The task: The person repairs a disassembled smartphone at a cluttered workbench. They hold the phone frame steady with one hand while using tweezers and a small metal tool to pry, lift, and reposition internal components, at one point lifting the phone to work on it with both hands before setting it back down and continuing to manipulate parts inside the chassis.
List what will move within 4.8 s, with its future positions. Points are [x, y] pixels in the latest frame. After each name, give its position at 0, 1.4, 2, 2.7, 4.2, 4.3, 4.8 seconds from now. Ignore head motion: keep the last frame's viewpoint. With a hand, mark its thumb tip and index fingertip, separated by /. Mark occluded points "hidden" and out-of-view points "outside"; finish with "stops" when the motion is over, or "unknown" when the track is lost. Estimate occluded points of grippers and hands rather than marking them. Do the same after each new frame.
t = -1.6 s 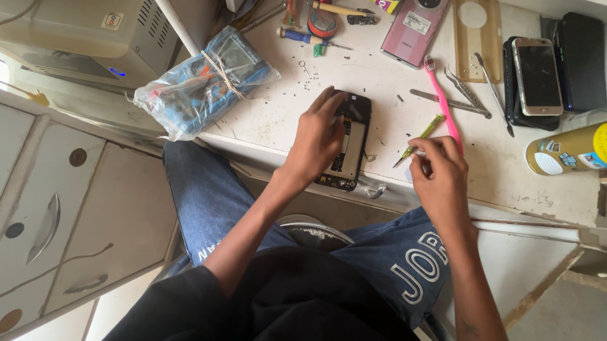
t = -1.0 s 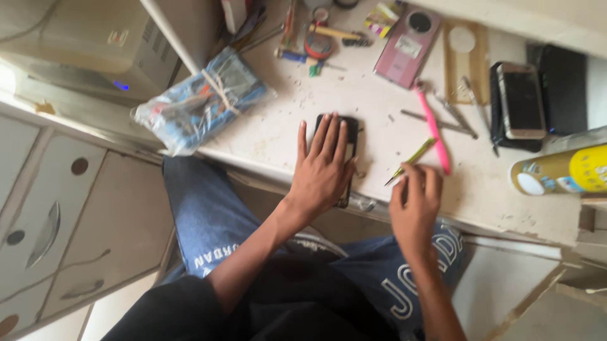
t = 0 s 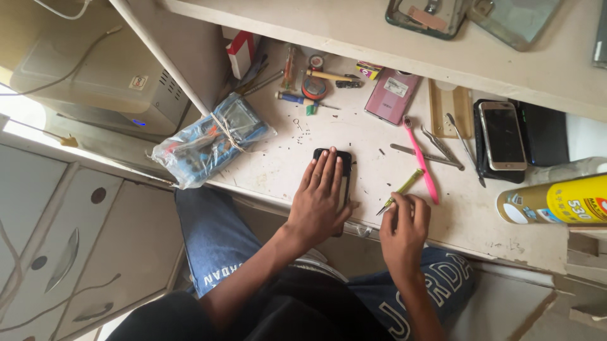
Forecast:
black disassembled smartphone: [332, 191] [324, 182] [326, 180] [326, 178] [339, 176] [339, 177] [343, 178]
curved metal tweezers: [437, 145] [437, 145] [437, 145] [437, 145] [335, 131] [333, 129] [326, 122]
left hand: [353, 204]/[336, 159] [340, 218]/[330, 177] [342, 221]/[332, 176] [331, 213]/[330, 173] [351, 221]/[346, 177] stops
right hand: [393, 207]/[393, 195] [389, 206]/[393, 198] [389, 208]/[394, 199] [444, 160]/[449, 153] [337, 135]/[332, 130] [335, 132]/[330, 128] [333, 125]/[330, 124]

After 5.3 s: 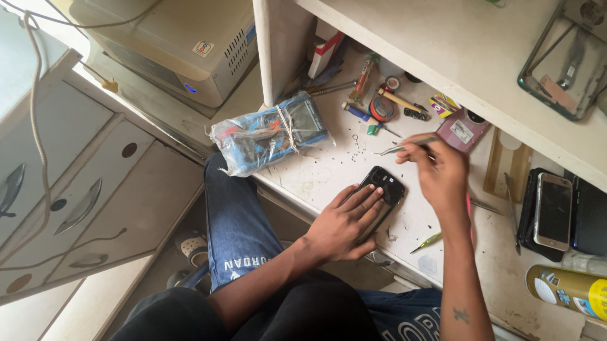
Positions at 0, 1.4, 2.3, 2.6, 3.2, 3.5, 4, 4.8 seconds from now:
curved metal tweezers: [406, 146] [430, 208] [430, 209] [429, 212] [402, 173] [388, 146] [378, 142] [439, 203]
right hand: [409, 143]/[406, 143] [437, 211]/[436, 205] [435, 211]/[434, 204] [435, 215]/[433, 208] [404, 174]/[401, 170] [387, 143]/[386, 143] [380, 144]/[376, 141] [448, 207]/[447, 202]

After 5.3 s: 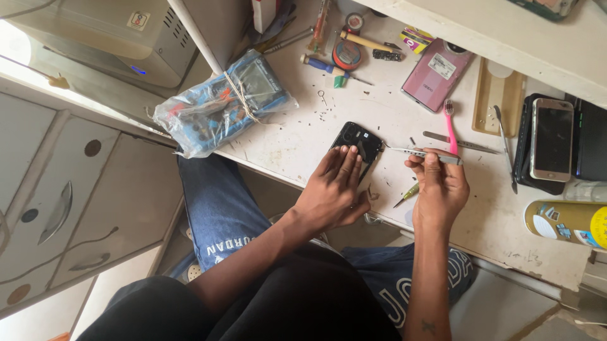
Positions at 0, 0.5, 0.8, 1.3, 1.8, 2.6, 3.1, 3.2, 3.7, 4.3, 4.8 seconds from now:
curved metal tweezers: [425, 154] [423, 155] [427, 156] [362, 110] [356, 96] [367, 94] [419, 153] [409, 152] [387, 145] [386, 147] [391, 139]
right hand: [431, 156]/[428, 149] [428, 155]/[426, 149] [431, 157]/[430, 150] [364, 109]/[360, 107] [354, 94]/[359, 101] [365, 91]/[365, 98] [420, 150]/[417, 146] [409, 151]/[407, 145] [389, 148]/[387, 140] [386, 148]/[386, 141] [391, 138]/[389, 132]

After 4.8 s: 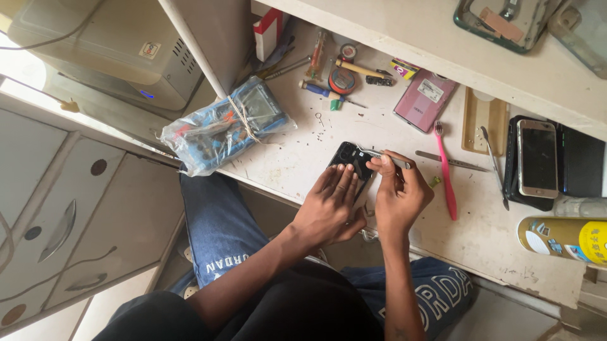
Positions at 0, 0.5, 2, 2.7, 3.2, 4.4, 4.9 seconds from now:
curved metal tweezers: [386, 158] [384, 158] [347, 131] [333, 126] [330, 128] [325, 127] [339, 109]
right hand: [387, 158]/[385, 152] [385, 158]/[383, 152] [347, 131]/[345, 130] [334, 125]/[329, 123] [336, 129]/[327, 124] [330, 128]/[320, 124] [337, 111]/[332, 112]

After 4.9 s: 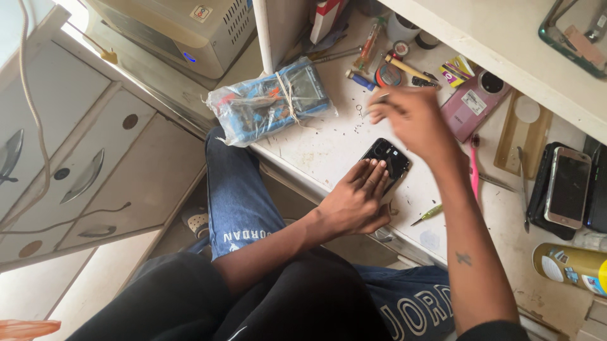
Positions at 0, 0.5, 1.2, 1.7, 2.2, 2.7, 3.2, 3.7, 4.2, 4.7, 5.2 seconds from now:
curved metal tweezers: [378, 102] [434, 144] [428, 168] [428, 169] [430, 168] [430, 165] [419, 146] [386, 110] [386, 114] [393, 137] [396, 133]
right hand: [375, 105]/[370, 104] [437, 144]/[435, 141] [432, 168]/[430, 163] [433, 170]/[430, 164] [433, 168]/[431, 164] [432, 165]/[428, 162] [423, 146]/[419, 143] [386, 109]/[385, 107] [386, 112]/[385, 112] [392, 133]/[391, 132] [398, 133]/[394, 130]

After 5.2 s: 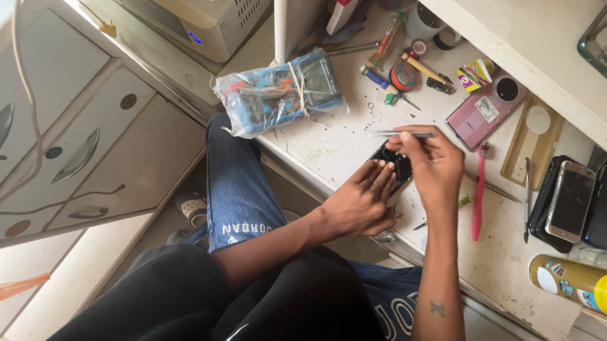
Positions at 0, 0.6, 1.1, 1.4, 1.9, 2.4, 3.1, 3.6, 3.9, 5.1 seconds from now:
curved metal tweezers: [403, 134] [406, 132] [391, 129] [389, 128] [387, 124] [451, 166] [433, 199] [434, 200] [436, 199] [431, 193]
right hand: [405, 134]/[402, 130] [404, 134]/[403, 128] [401, 131]/[391, 123] [399, 130]/[389, 122] [394, 126]/[386, 119] [456, 168]/[458, 161] [435, 203]/[439, 195] [434, 202]/[436, 196] [437, 203]/[439, 195] [433, 197]/[434, 191]

